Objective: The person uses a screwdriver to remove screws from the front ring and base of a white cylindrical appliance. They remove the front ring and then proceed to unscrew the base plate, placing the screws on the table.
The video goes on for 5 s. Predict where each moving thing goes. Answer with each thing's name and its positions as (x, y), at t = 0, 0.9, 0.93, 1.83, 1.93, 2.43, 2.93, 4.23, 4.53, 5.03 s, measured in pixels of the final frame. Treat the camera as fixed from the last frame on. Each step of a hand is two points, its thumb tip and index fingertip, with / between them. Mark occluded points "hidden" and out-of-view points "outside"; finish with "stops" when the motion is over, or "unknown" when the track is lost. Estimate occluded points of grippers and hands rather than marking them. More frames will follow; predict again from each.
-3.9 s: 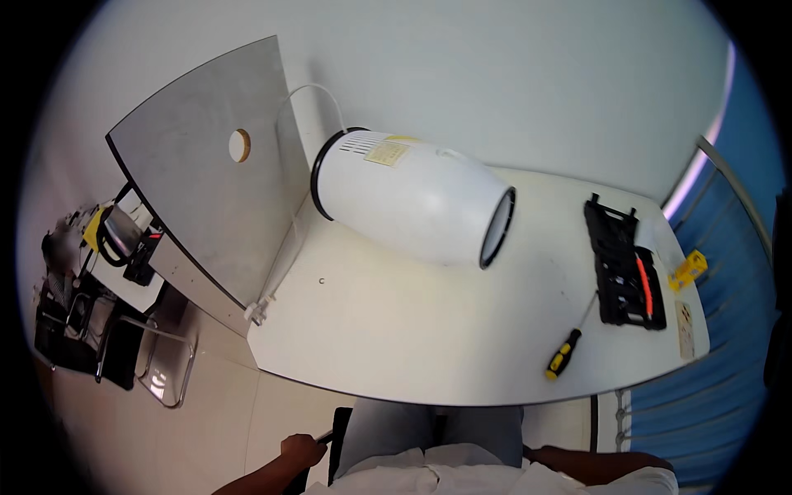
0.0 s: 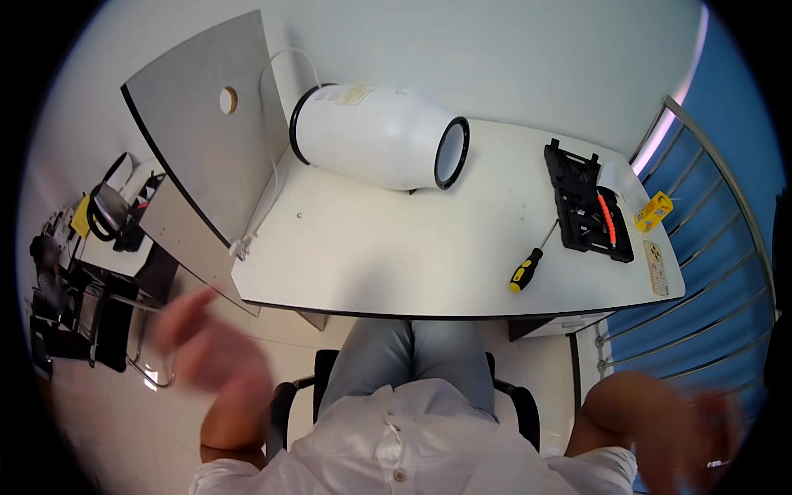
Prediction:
left hand: (229, 395)/(192, 334) (354, 281)/(324, 243) (353, 281)/(324, 243) (312, 398)/(304, 390) (308, 400)/(304, 392) (304, 396)/(298, 385) (301, 382)/(294, 381) (303, 371)/(301, 357) (348, 306)/(361, 282) (417, 129)/(419, 108)
right hand: (696, 425)/(728, 390) (552, 296)/(558, 278) (551, 297)/(557, 279) (465, 338)/(467, 338) (457, 329)/(459, 329) (461, 328)/(460, 327) (477, 338)/(475, 335) (540, 320)/(534, 299) (505, 282)/(515, 270) (533, 288)/(537, 271)

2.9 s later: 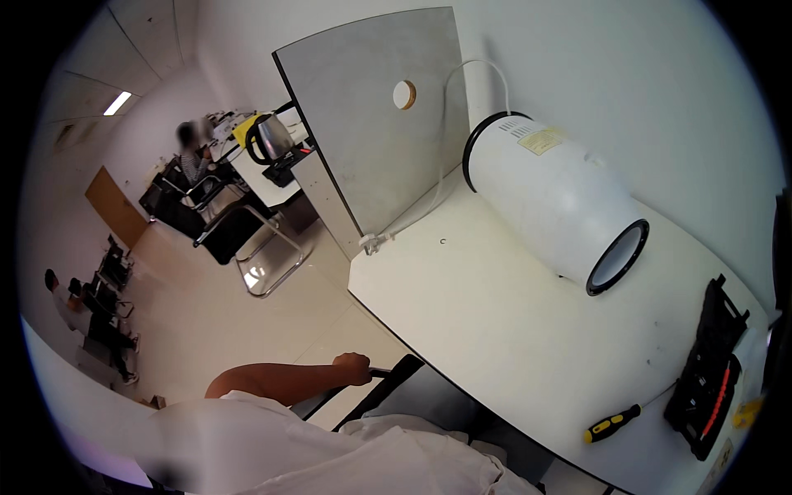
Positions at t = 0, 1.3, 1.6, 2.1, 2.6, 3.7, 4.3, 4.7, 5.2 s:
white cylindrical appliance with black rims: (553, 200) (553, 200) (553, 200) (549, 199) (532, 202) (539, 209) (525, 208) (515, 208) (520, 214)
black and yellow screwdriver: (636, 410) (636, 410) (635, 409) (645, 414) (675, 305) (650, 303) (656, 301) (660, 306) (641, 324)
left hand: (365, 378)/(360, 373) (370, 374)/(378, 361) (433, 363)/(460, 350) (601, 210)/(611, 184) (566, 232)/(583, 202) (597, 181)/(593, 171) (591, 175)/(585, 171) (582, 168)/(576, 157) (582, 204)/(578, 181)
right hand: (541, 438)/(542, 434) (588, 480)/(601, 457) (593, 423)/(611, 414) (611, 443)/(628, 428) (666, 348)/(678, 315) (644, 335)/(648, 313) (648, 333)/(653, 311) (660, 344)/(676, 314) (648, 363)/(662, 329)

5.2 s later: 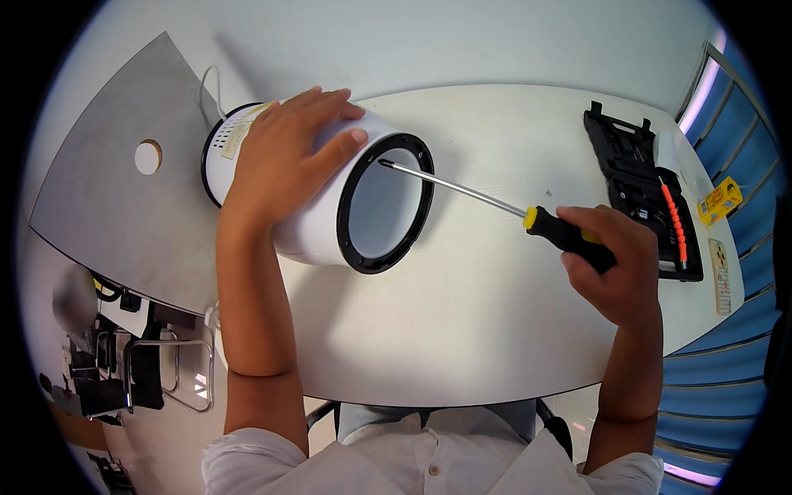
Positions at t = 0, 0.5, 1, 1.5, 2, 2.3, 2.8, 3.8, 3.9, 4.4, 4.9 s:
black and yellow screwdriver: (532, 219) (524, 234) (524, 231) (523, 229) (526, 227) (520, 233) (526, 233) (518, 229) (517, 234) (519, 233) (532, 230)
small silver screw: (376, 160) (376, 160) (376, 160) (376, 160) (359, 163) (357, 166) (361, 166) (354, 168) (356, 169) stops
left hand: (357, 135)/(347, 109) (346, 150)/(334, 109) (346, 149)/(336, 122) (348, 145)/(337, 118) (342, 131)/(340, 116) (337, 134)/(338, 113) (339, 135)/(337, 114) (334, 136)/(334, 118) (335, 135)/(336, 118) (340, 139)/(341, 118) (340, 142)/(341, 123)
right hand: (571, 259)/(565, 212) (562, 269)/(555, 222) (564, 266)/(556, 219) (562, 263)/(557, 218) (567, 264)/(563, 225) (572, 269)/(562, 229) (564, 285)/(577, 209) (573, 285)/(580, 235) (573, 294)/(576, 243) (598, 314)/(635, 228) (646, 324)/(652, 235)

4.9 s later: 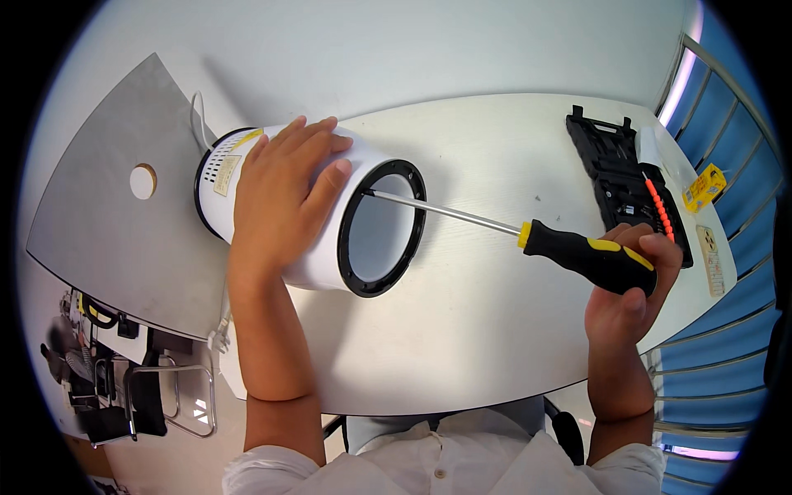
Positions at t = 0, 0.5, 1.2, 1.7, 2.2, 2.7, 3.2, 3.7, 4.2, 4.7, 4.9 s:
black and yellow screwdriver: (526, 235) (531, 241) (534, 216) (520, 218) (536, 209) (538, 207) (527, 216) (533, 213) (522, 226) (522, 221) (521, 214)
small silver screw: (365, 191) (359, 193) (363, 185) (366, 182) (375, 176) (383, 173) (375, 179) (366, 178) (387, 177) (387, 179) (380, 178)
left hand: (339, 164)/(337, 145) (339, 162)/(338, 139) outside unknown
right hand: (639, 310)/(637, 229) (639, 306)/(623, 234) (638, 275)/(623, 210) (625, 275)/(617, 212) (636, 268)/(619, 206) (635, 262)/(617, 204) (622, 270)/(616, 209) (618, 280)/(652, 223) (634, 328)/(641, 232) (618, 309)/(656, 215) (628, 287)/(643, 204)

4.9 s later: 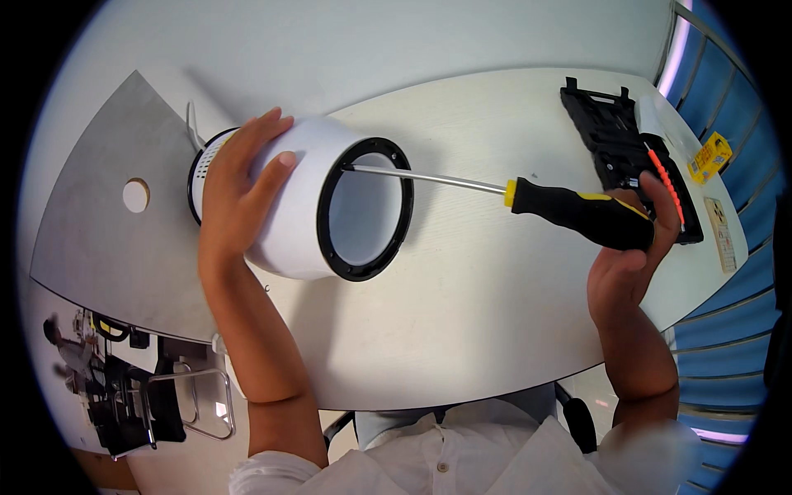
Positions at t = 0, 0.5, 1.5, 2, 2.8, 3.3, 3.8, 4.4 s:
black and yellow screwdriver: (511, 193) (567, 175) (539, 181) (530, 195) (532, 183) (543, 180) (615, 190) (619, 176)
small silver screw: (344, 167) (355, 165) (371, 162) (360, 164) (360, 168) (367, 165) (453, 183) (525, 203)
left hand: (293, 155)/(285, 126) (316, 155)/(303, 124) (298, 158)/(287, 125) (291, 162)/(282, 128) (316, 196)/(321, 134) (332, 196)/(342, 145) (514, 256)/(516, 217) (519, 206)/(513, 205)
right hand: (634, 268)/(646, 174) (668, 237)/(644, 174) (647, 218)/(627, 162) (639, 245)/(614, 168) (609, 229)/(627, 171) (620, 222)/(638, 169) (677, 174)/(683, 145) (665, 158)/(673, 144)

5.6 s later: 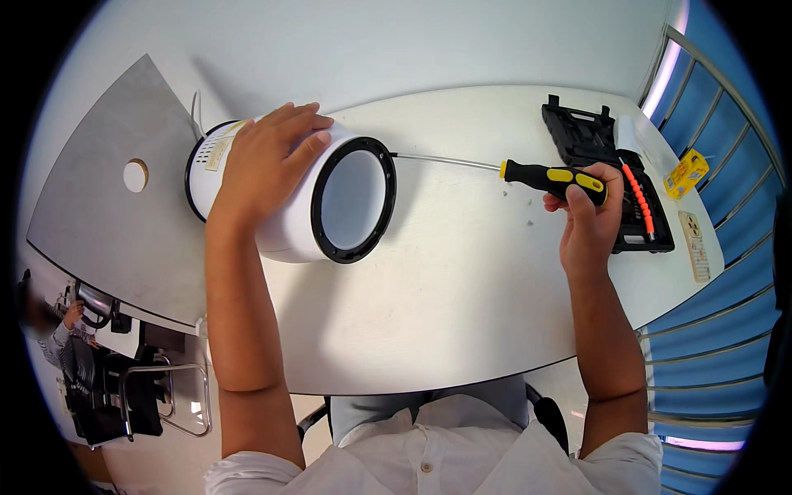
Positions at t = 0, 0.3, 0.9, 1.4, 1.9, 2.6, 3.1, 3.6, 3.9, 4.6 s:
right hand: (567, 184)/(584, 168) (563, 186)/(579, 168) (561, 195)/(578, 171) (568, 208)/(580, 173) (567, 200)/(576, 177) (580, 199)/(568, 176) (573, 189)/(571, 162) (596, 180)/(572, 151) (581, 184)/(566, 153) (595, 173)/(567, 153)

